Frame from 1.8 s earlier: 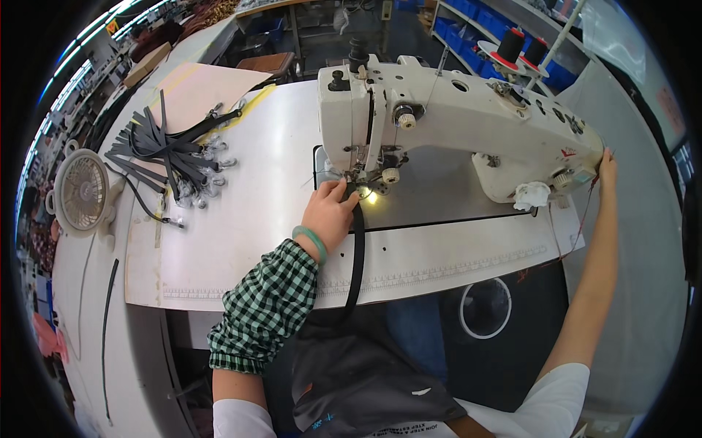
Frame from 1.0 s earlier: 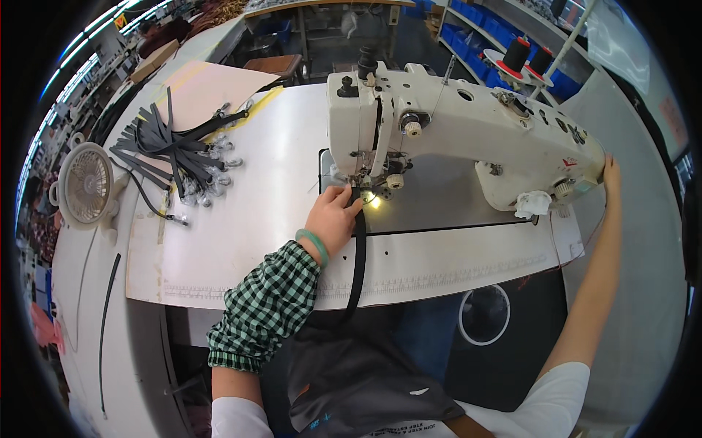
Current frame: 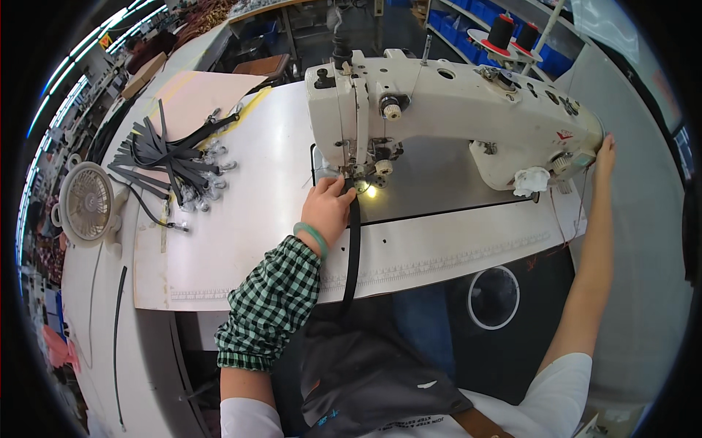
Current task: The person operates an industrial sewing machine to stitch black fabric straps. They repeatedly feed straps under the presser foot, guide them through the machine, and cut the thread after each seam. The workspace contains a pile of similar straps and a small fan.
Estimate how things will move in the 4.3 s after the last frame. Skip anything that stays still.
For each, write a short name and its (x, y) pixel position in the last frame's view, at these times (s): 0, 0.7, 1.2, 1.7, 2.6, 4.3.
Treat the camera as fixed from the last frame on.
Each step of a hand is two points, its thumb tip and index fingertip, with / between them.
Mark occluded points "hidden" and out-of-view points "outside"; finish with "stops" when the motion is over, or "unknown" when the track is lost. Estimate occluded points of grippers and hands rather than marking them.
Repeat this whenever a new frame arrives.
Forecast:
black strap with metal clasp: (353, 261) (354, 259) (361, 256) (356, 256) (366, 269) (370, 258)
left hand: (340, 204)/(352, 190) (339, 201)/(353, 187) (346, 202)/(356, 187) (343, 197)/(353, 188) (346, 211)/(356, 203) (315, 208)/(310, 184)
right hand: (607, 135)/(601, 135) (604, 123)/(605, 130) (604, 150)/(596, 151) (604, 125)/(604, 130) (387, 264)/(377, 253) (364, 201)/(362, 189)

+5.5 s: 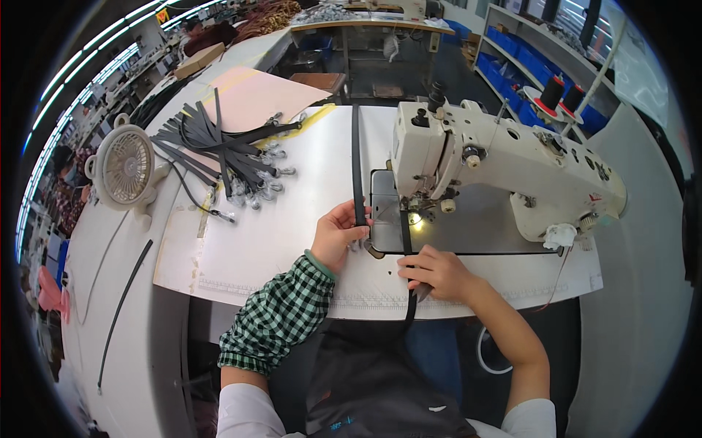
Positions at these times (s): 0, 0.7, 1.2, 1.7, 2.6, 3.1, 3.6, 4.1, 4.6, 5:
black strap with metal clasp: (412, 301) (414, 293) (414, 300) (407, 306) (407, 255) (406, 242) (405, 237) stops
black strap with metal clasp: (356, 159) (145, 168) (103, 304) stops
left hand: (367, 231)/(364, 200) (74, 285)/(75, 266) (107, 260)/(110, 243) (394, 242)/(400, 231) (398, 248)/(404, 225) stops

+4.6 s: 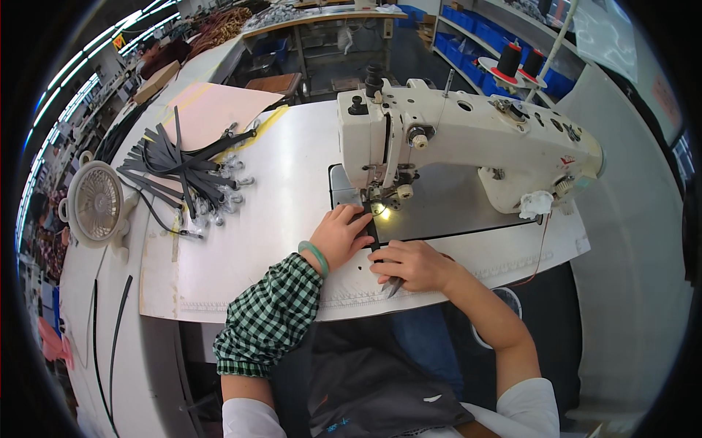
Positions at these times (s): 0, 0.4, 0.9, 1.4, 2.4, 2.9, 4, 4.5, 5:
black strap with metal clasp: (371, 228) (372, 226) (367, 208) (360, 190) (286, 151) (281, 149) (282, 148) (286, 148) (286, 143)
thread snips on red cord: (393, 286) (395, 285) (435, 273) (481, 248) hidden hidden hidden hidden hidden
left hand: (370, 241)/(370, 216) (370, 242)/(370, 218) (360, 225)/(364, 218) (354, 194)/(359, 188) (353, 207)/(349, 202) (355, 206)/(354, 203) (356, 205)/(354, 201) (358, 203)/(356, 201) (336, 199)/(337, 193)
right hand: (384, 281)/(380, 271) (386, 277)/(382, 269) (427, 267)/(415, 255) (477, 229)/(475, 216) (605, 163)/(598, 166) (603, 160)/(597, 164) (598, 172)/(592, 174) (606, 168)/(602, 170) (606, 162)/(600, 166)

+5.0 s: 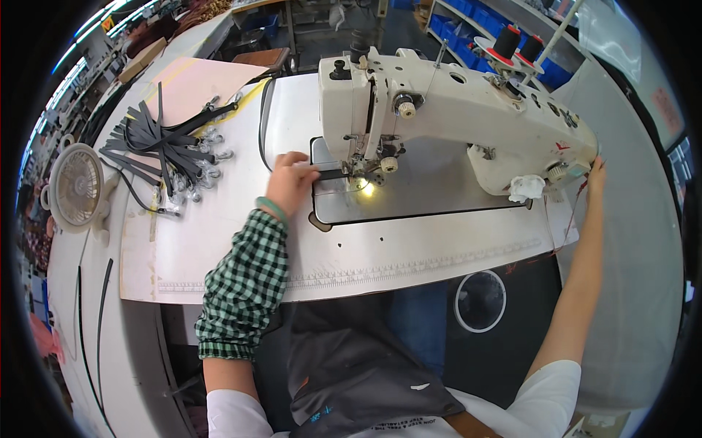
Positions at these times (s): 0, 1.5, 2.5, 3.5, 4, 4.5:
black strap with metal clasp: (264, 116) (343, 331) (343, 318) (372, 287) (365, 280) (362, 276)
thread snips on red cord: hidden hidden (378, 251) (379, 269) (376, 269) (370, 267)
left hand: (315, 174)/(316, 167) (354, 234)/(343, 194) (348, 228)/(340, 218) (349, 284)/(352, 276) (343, 223)/(345, 197) (341, 223)/(344, 196)
right hand: (597, 153)/(591, 156) (596, 145)/(590, 149) (366, 250)/(359, 239) (369, 266)/(369, 260) (364, 267)/(365, 258) (361, 264)/(364, 258)

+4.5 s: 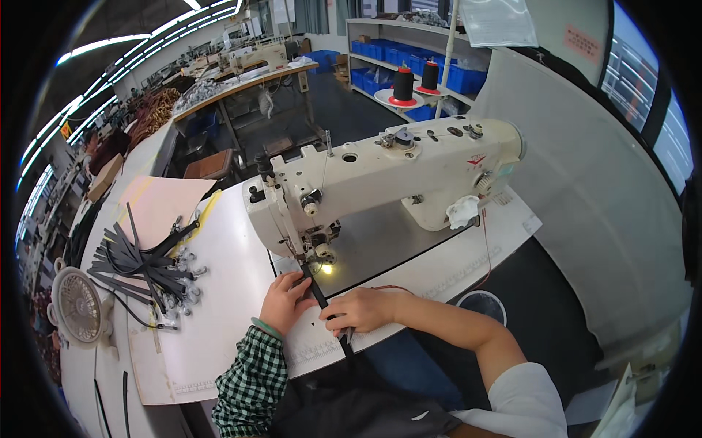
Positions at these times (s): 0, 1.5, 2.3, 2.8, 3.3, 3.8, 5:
black strap with metal clasp: (343, 343) (323, 294) (321, 296) (320, 292) (318, 294) (314, 284) (302, 268)
thread snips on red cord: (347, 334) (354, 329) (350, 331) (353, 331) (351, 331) (350, 313) hidden
right hand: (339, 334)/(338, 328) (344, 325)/(338, 321) (341, 330)/(338, 325) (345, 327)/(340, 324) (341, 329)/(335, 322) (353, 306)/(333, 307) (520, 130)/(520, 135)

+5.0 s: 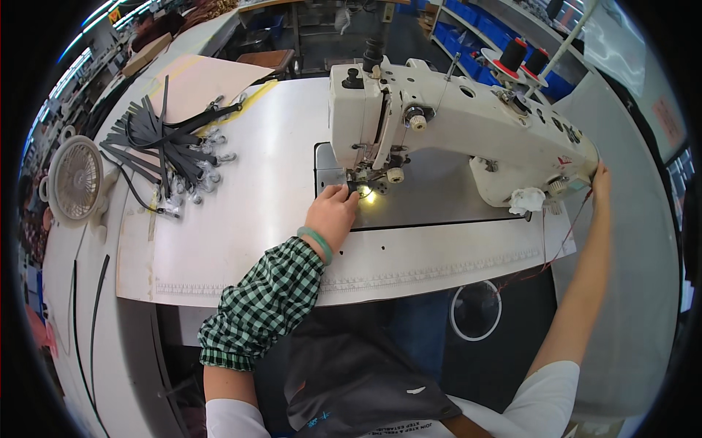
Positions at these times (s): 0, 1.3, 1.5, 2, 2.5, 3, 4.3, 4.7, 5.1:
black strap with metal clasp: (352, 186) (355, 183) (358, 184) (357, 183) (355, 183) (357, 181) (360, 180) (364, 179) (357, 180)
sewing machine handwheel: (593, 165) (598, 165) (602, 169) (600, 166) (599, 165) (600, 165) (605, 171) (609, 174) (603, 172)
right hand: (599, 160)/(595, 165) (602, 161)/(596, 169) (605, 174)/(599, 175) (603, 171)/(598, 175) (602, 159)/(598, 168) (605, 168)/(601, 171) (607, 181)/(600, 182) (600, 193)/(596, 193) (602, 179)/(594, 179)

